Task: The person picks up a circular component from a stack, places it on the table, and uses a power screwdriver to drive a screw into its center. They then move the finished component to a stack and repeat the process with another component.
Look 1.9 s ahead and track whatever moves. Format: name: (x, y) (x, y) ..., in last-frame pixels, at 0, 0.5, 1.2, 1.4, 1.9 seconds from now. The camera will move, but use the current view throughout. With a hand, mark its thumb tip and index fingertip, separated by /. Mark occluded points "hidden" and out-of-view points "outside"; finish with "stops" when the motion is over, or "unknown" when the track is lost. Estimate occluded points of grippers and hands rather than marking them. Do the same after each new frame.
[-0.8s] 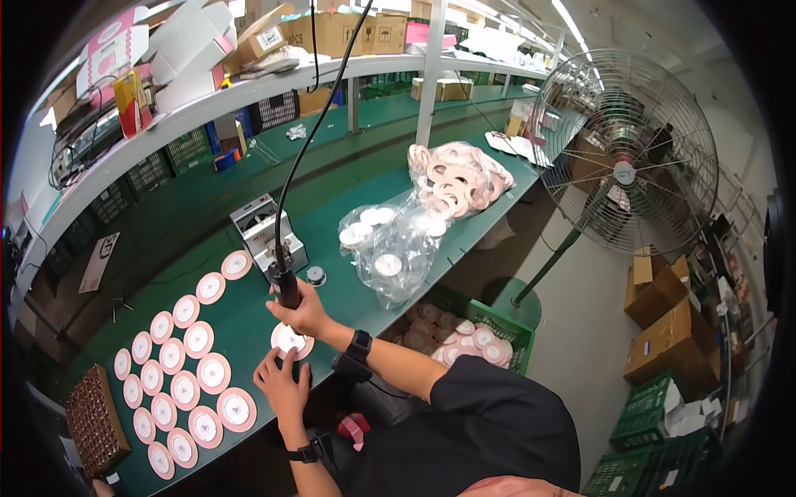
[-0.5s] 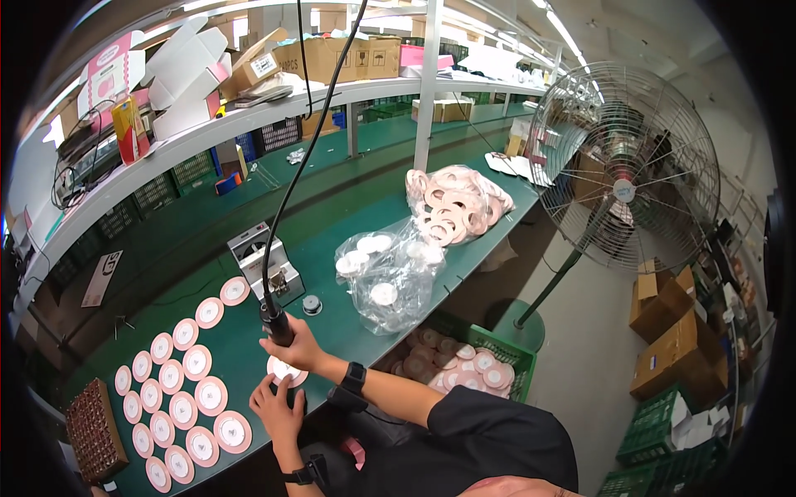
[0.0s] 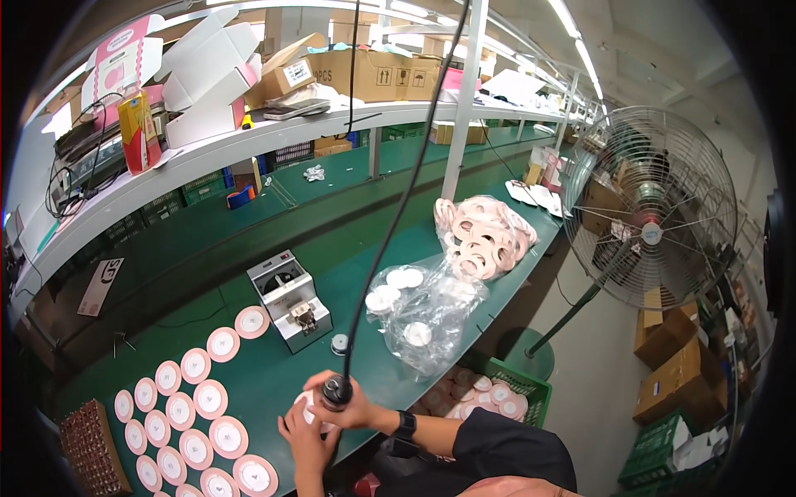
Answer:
black power screwdriver: (335, 394) (357, 383) (301, 264) (330, 305) (340, 360)
right hand: (311, 410)/(308, 390) (325, 400)/(324, 378) (283, 277)/(287, 267) (304, 316)/(307, 302) (319, 373)/(316, 354)

